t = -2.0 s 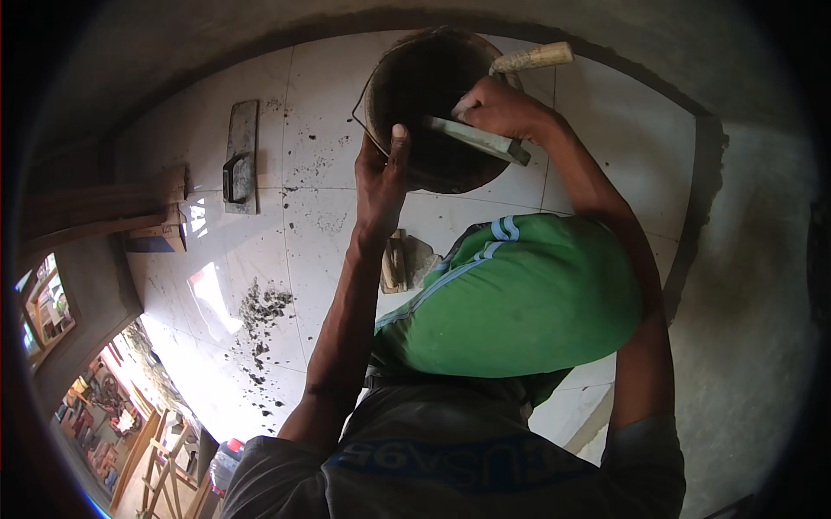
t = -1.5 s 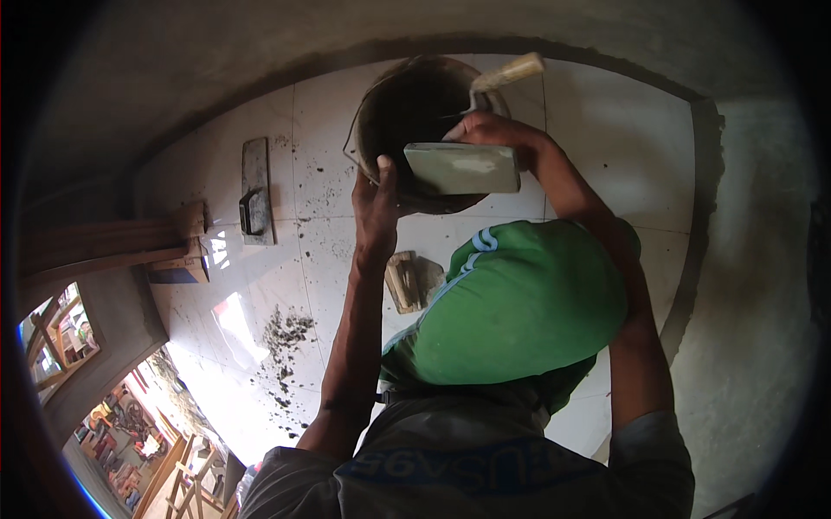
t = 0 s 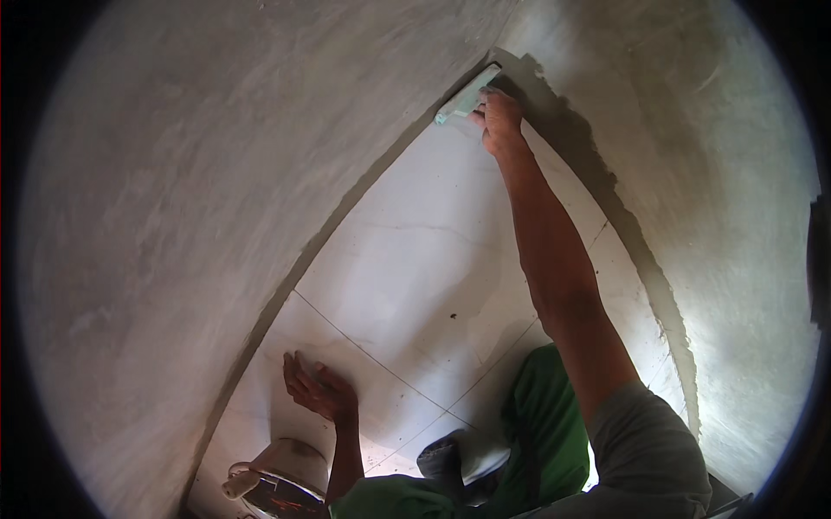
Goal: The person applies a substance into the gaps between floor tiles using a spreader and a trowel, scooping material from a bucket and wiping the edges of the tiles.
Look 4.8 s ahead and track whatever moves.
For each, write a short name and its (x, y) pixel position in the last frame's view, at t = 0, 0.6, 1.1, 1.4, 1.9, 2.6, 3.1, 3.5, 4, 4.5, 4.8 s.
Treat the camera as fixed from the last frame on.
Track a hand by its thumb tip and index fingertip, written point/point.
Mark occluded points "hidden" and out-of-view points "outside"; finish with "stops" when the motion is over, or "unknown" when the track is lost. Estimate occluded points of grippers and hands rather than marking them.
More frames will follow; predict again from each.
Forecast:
pale green plastering float: (467, 93) (505, 117) (480, 95) (462, 131) (443, 130) (441, 149) (424, 149) (410, 152) (448, 128) (327, 248) (349, 209)
right hand: (483, 90)/(480, 84) (518, 112)/(514, 104) (491, 89)/(485, 85) (478, 120)/(472, 119) (458, 120)/(453, 121) (458, 141)/(453, 138) (437, 140)/(433, 140) (419, 158)/(415, 163) (462, 129)/(455, 130) (344, 238)/(342, 228) (358, 215)/(359, 207)

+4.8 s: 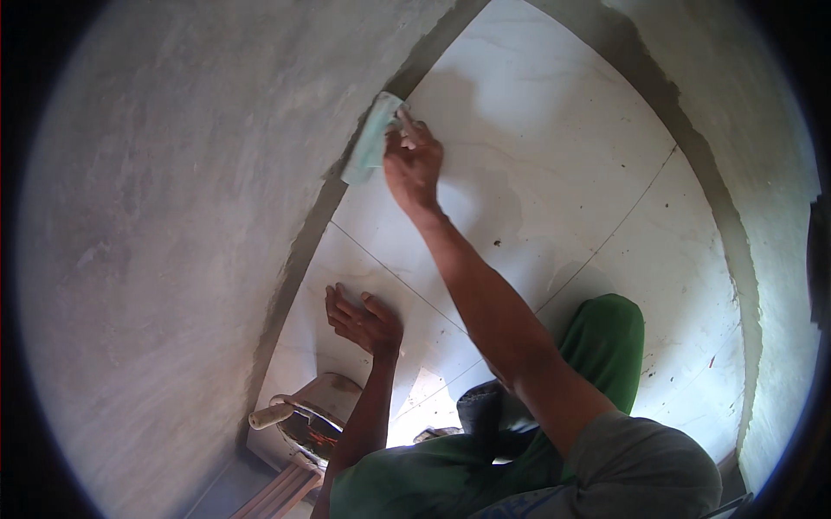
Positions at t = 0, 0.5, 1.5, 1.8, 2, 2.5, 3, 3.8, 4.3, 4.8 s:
pale green plastering float: (371, 138) (435, 78) (328, 256) (379, 147) (328, 270) (331, 240) (348, 236) (338, 229) (434, 92) (345, 221)
left hand: (366, 295)/(337, 289) (361, 304)/(335, 295) (312, 352)/(294, 355) (313, 351)/(294, 355) (314, 354)/(295, 357) (313, 354)/(295, 356) (314, 354)/(295, 356) (315, 352)/(296, 355) stops
right hand: (381, 142)/(382, 134) (447, 73)/(443, 75) (340, 234)/(342, 213) (389, 143)/(386, 145) (336, 242)/(334, 242) (345, 218)/(347, 196) (359, 210)/(354, 204) (350, 209)/(355, 218) (440, 80)/(436, 75) (350, 215)/(345, 206)

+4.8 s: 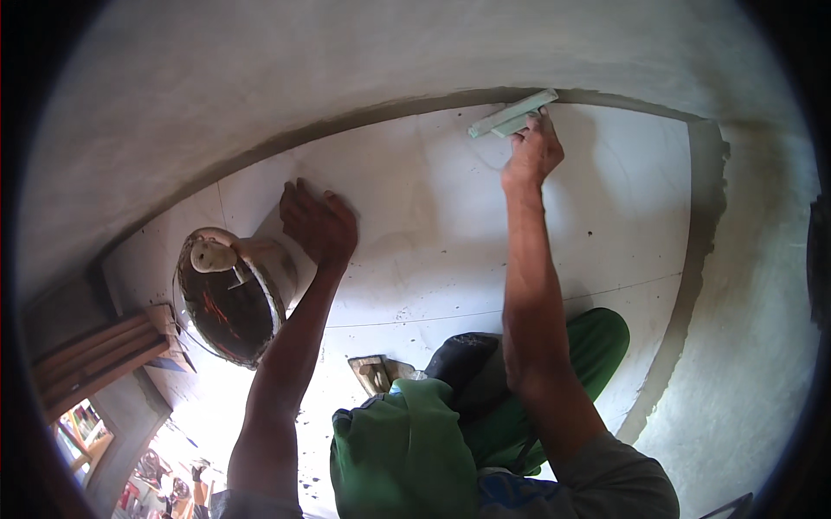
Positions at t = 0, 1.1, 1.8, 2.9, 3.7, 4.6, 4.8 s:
pale green plastering float: (513, 114) (370, 156) (388, 129) (403, 140) (437, 113) (486, 131) (630, 102)
left hand: (330, 193)/(299, 180) (332, 197)/(298, 184) (324, 199)/(304, 181) (307, 206)/(286, 192) (320, 197)/(295, 184) (304, 197)/(277, 190) (309, 195)/(282, 188)
right hand: (531, 116)/(525, 106) (395, 148)/(396, 139) (422, 131)/(426, 122) (428, 136)/(424, 133) (453, 118)/(462, 113) (508, 130)/(515, 121) (642, 113)/(642, 104)

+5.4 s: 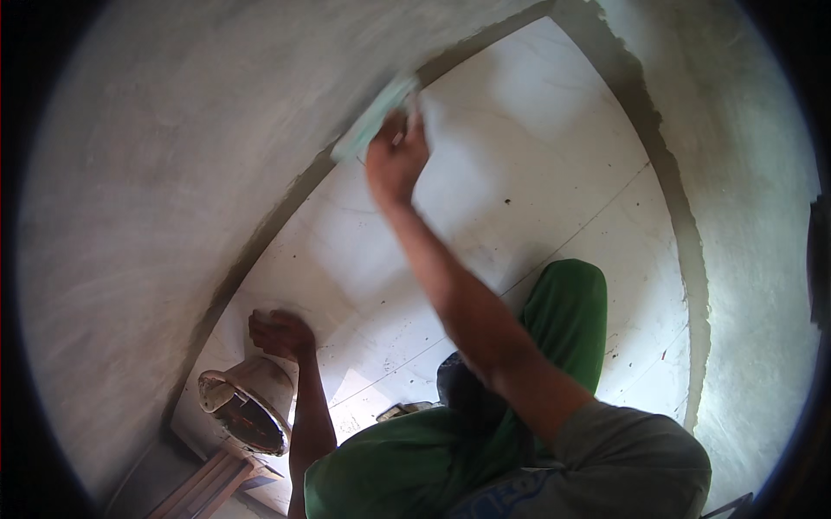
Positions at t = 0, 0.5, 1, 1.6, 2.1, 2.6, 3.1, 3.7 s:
pale green plastering float: (374, 118) (410, 88) (404, 105) (412, 96) (390, 190) (556, 58) (540, 23) (559, 47)
left hand: (276, 308)/(255, 312) (279, 306)/(256, 311) (281, 304)/(260, 308) (279, 308)/(258, 314) (276, 308)/(257, 310) (356, 235)/(325, 222) stops
right hand: (391, 115)/(404, 92) (408, 95)/(419, 82) (418, 101)/(425, 92) (431, 88)/(436, 79) (410, 175)/(410, 171) (571, 57)/(563, 50) (552, 21)/(545, 20) (576, 42)/(568, 36)

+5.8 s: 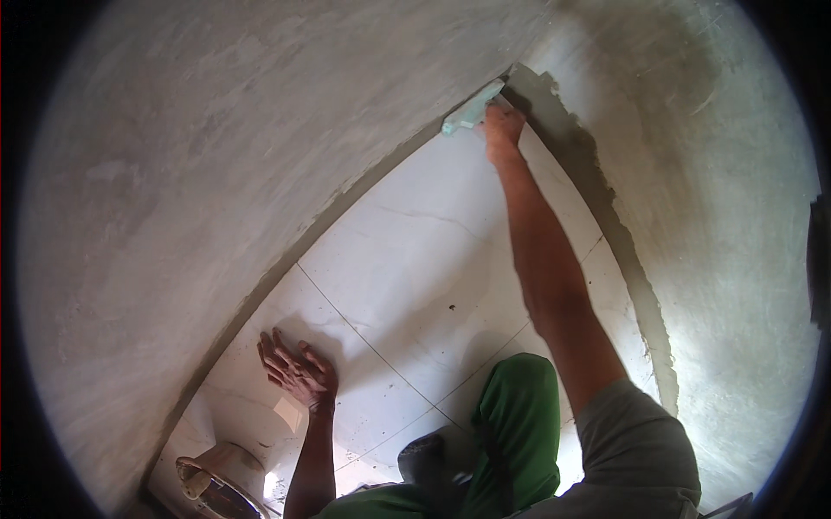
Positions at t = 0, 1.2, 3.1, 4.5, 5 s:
pale green plastering float: (473, 106) (451, 134) (293, 505) (257, 457) (306, 490)
mortar bucket: (225, 481) (225, 481) (239, 469) (267, 453) (263, 444)
left hand: (307, 343)/(276, 330) (308, 344)/(278, 332) (260, 506)/(249, 490) (270, 490)/(268, 465) outside/(349, 508)
right hand: (488, 107)/(484, 113) (467, 137)/(462, 141) (267, 501)/(263, 489) (235, 451)/(233, 443) (320, 485)/(271, 468)

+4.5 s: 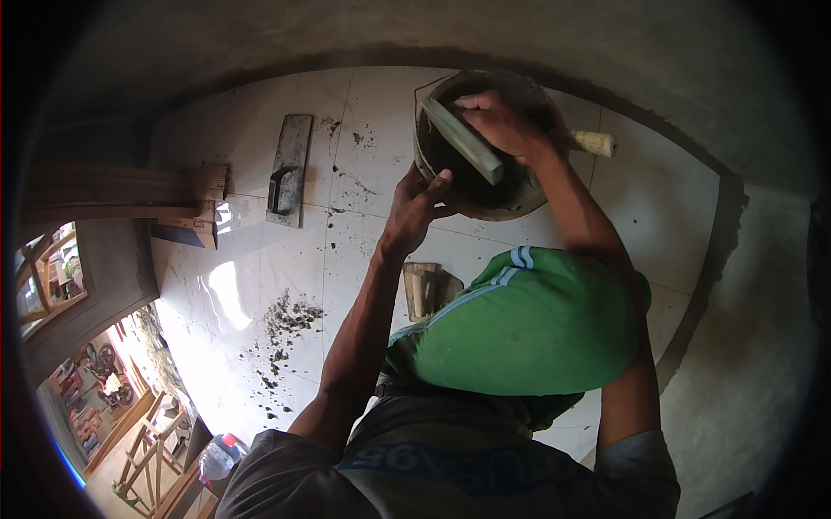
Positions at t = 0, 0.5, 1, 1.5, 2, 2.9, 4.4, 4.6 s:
pale green plastering float: (462, 140) (638, 175) (650, 307) (624, 325) (632, 326) (733, 211) (742, 182) (723, 182)
mortar bucket: (488, 145) (500, 134) stops
left hand: (448, 167)/(448, 156) (450, 261)/(461, 257) unknown
right hand: (465, 114)/(452, 112) (678, 178)/(649, 144) (667, 322)/(665, 293) (645, 340)/(645, 314) (652, 348)/(653, 325) (678, 295)/(676, 285) (636, 353)/(646, 360) (636, 352)/(646, 358)

